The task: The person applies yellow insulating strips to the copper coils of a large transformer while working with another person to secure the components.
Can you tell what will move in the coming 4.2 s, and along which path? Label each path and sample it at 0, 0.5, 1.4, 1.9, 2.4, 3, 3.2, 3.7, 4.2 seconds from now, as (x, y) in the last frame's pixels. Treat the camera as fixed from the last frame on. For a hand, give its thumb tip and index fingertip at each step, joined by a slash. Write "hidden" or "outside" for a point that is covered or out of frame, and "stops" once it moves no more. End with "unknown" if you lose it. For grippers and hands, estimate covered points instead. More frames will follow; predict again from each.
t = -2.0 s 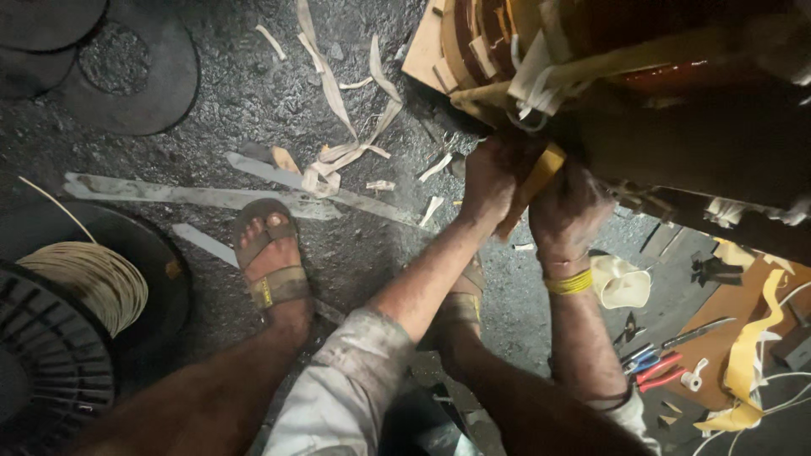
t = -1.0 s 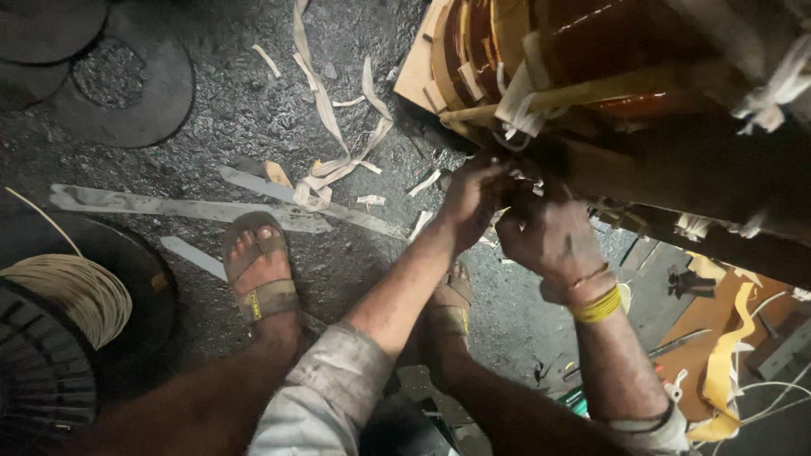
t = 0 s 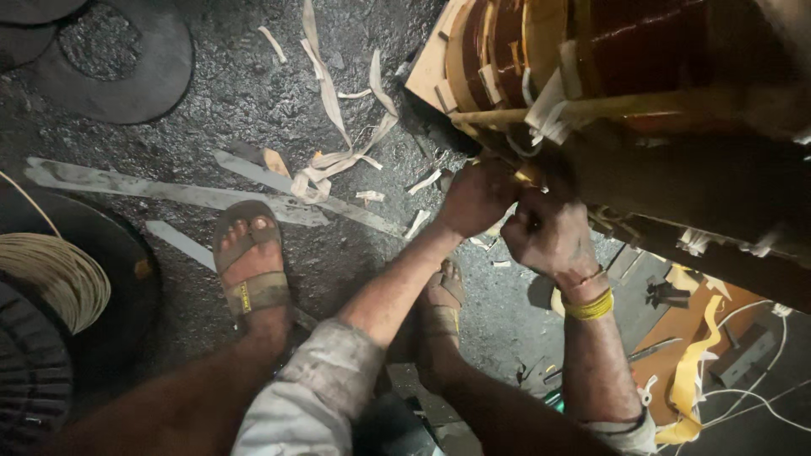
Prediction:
long yellow insulating strip: (523, 180) (511, 228) hidden hidden hidden (520, 198) (529, 189) hidden hidden
left hand: (523, 185)/(529, 177) (529, 205)/(518, 219) (541, 178)/(506, 128) (525, 174)/(524, 134) (510, 190)/(510, 181) (514, 167)/(522, 182) (524, 175)/(501, 136) (538, 163)/(491, 128) (521, 175)/(521, 149)
right hand: (524, 215)/(519, 206) (535, 185)/(544, 157) (545, 208)/(534, 211) (492, 214)/(511, 187) (475, 196)/(501, 177) (533, 177)/(539, 158) (531, 176)/(543, 151) (542, 229)/(550, 200) (514, 170)/(497, 169)

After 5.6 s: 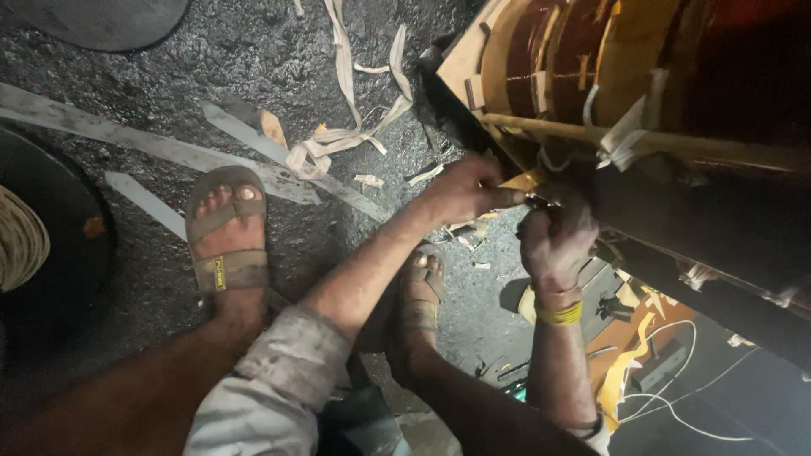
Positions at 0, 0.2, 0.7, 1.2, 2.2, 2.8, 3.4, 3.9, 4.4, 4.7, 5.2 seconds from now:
long yellow insulating strip: (522, 182) (525, 182) (556, 190) (563, 177) (527, 181) (536, 186) (545, 186) hidden hidden hidden hidden
left hand: (519, 201)/(494, 200) (519, 197)/(502, 211) (524, 183)/(510, 154) (527, 188)/(511, 155) (509, 194)/(516, 153) (526, 204)/(521, 209) (529, 187)/(521, 159) (543, 179)/(507, 156) (543, 201)/(511, 158) (536, 193)/(514, 164) (522, 191)/(525, 162)
right hand: (547, 208)/(546, 191) (534, 189)/(544, 184) (548, 182)/(548, 179) (556, 184)/(543, 183) (542, 202)/(528, 200) (554, 214)/(555, 186) (547, 175)/(547, 184) (558, 266)/(566, 241) (549, 241)/(531, 245) (502, 230)/(530, 197) (526, 309)/(547, 310)

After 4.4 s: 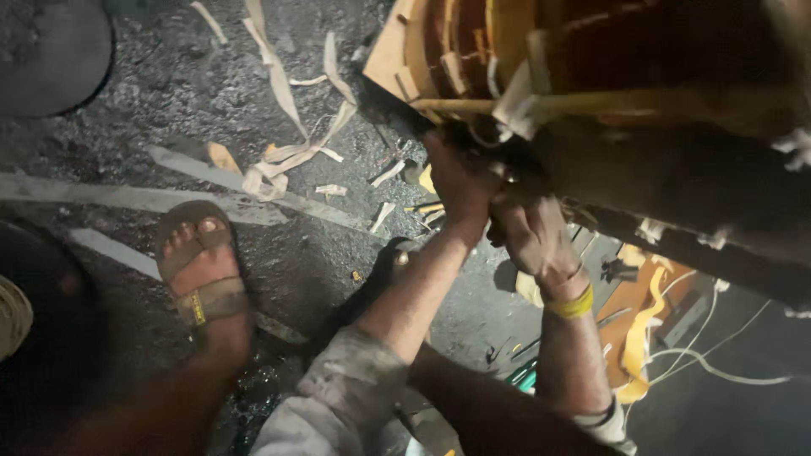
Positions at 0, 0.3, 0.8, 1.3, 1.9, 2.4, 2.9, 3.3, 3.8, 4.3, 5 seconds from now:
left hand: (501, 161)/(454, 126) (490, 154)/(460, 131) (477, 156)/(470, 126) (479, 161)/(477, 159) (479, 176)/(482, 171) (466, 175)/(474, 172) (467, 177)/(483, 166) (467, 185)/(482, 171) (478, 173)/(489, 158) (499, 165)/(493, 165) (467, 153)/(472, 160)
right hand: (504, 201)/(492, 209) (454, 202)/(476, 161) (519, 273)/(542, 268) (514, 296)/(538, 290) (522, 287)/(558, 282) (490, 203)/(491, 168) (487, 227)/(511, 198) (499, 204)/(516, 180) (507, 173)/(503, 181) (523, 250)/(556, 224) (506, 257)/(539, 237)

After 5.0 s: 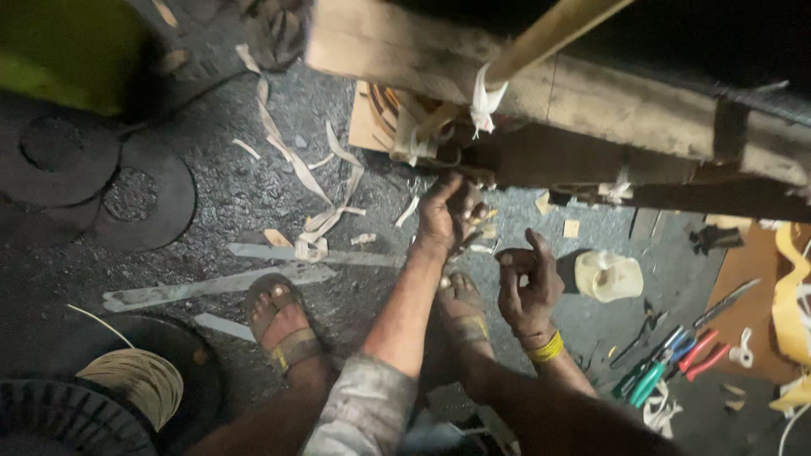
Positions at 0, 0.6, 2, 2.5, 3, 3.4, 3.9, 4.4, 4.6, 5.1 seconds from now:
short yellow insulating strip: hidden (453, 206) (453, 206) (453, 206) (503, 268) (520, 313) (533, 331) (529, 369) (542, 397) (500, 299)
left hand: (456, 181)/(463, 185) (474, 202)/(480, 199) (452, 175)/(461, 174) (419, 245)/(406, 223) (500, 284)/(496, 275) (521, 325)/(532, 311) (526, 348)/(543, 341) (538, 379)/(538, 342) (537, 415)/(557, 407) (455, 297)/(458, 282)
right hand: (510, 257)/(531, 230) (496, 282)/(522, 252) (436, 240)/(445, 209) (459, 262)/(477, 233) (548, 288)/(548, 284) (581, 335)/(573, 324) (617, 363)/(605, 354) (585, 385)/(616, 385) (589, 420)/(629, 407) (548, 308)/(609, 271)

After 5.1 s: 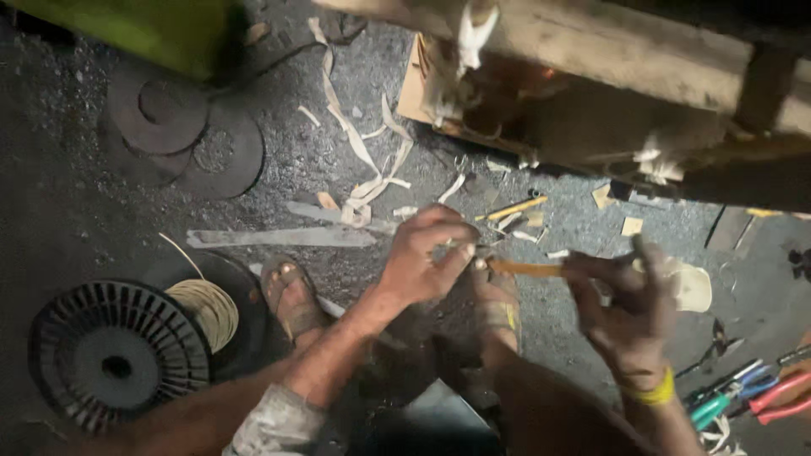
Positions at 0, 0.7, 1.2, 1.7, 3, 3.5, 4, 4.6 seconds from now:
short yellow insulating strip: (527, 269) (493, 253) (508, 223) (507, 263) (571, 104) hidden hidden hidden
left hand: (475, 244)/(481, 230) (462, 234)/(462, 192) (488, 221)/(503, 198) (476, 255)/(518, 231) (536, 113)/(558, 90) (575, 115)/(580, 98) (566, 103)/(582, 86) (573, 106)/(586, 87)
right hand: (571, 273)/(639, 232) (533, 241)/(562, 183) (519, 224)/(507, 190) (522, 243)/(525, 229) (552, 138)/(544, 119) (546, 137)/(539, 118) (553, 142)/(548, 123) (552, 139)/(549, 118)

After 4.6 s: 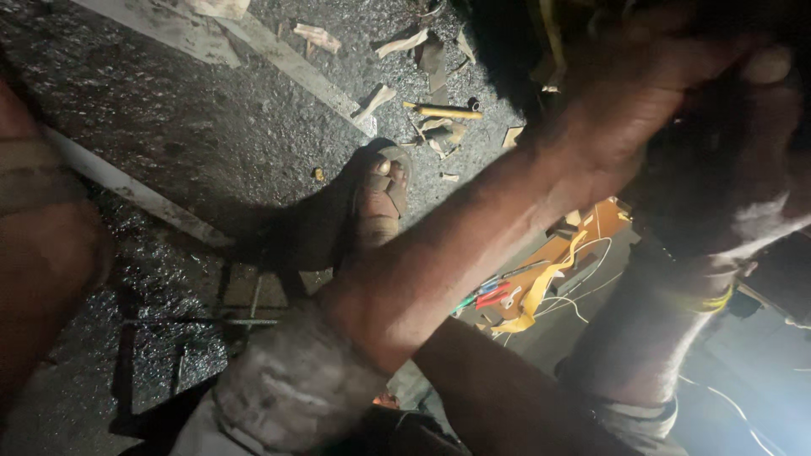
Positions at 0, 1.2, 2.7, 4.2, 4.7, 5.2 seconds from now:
left hand: (737, 59)/(754, 41) (729, 34)/(742, 26) (665, 3)/(674, 10) unknown
right hand: (681, 93)/(732, 59) (707, 70)/(778, 35) (688, 38)/(696, 38) unknown

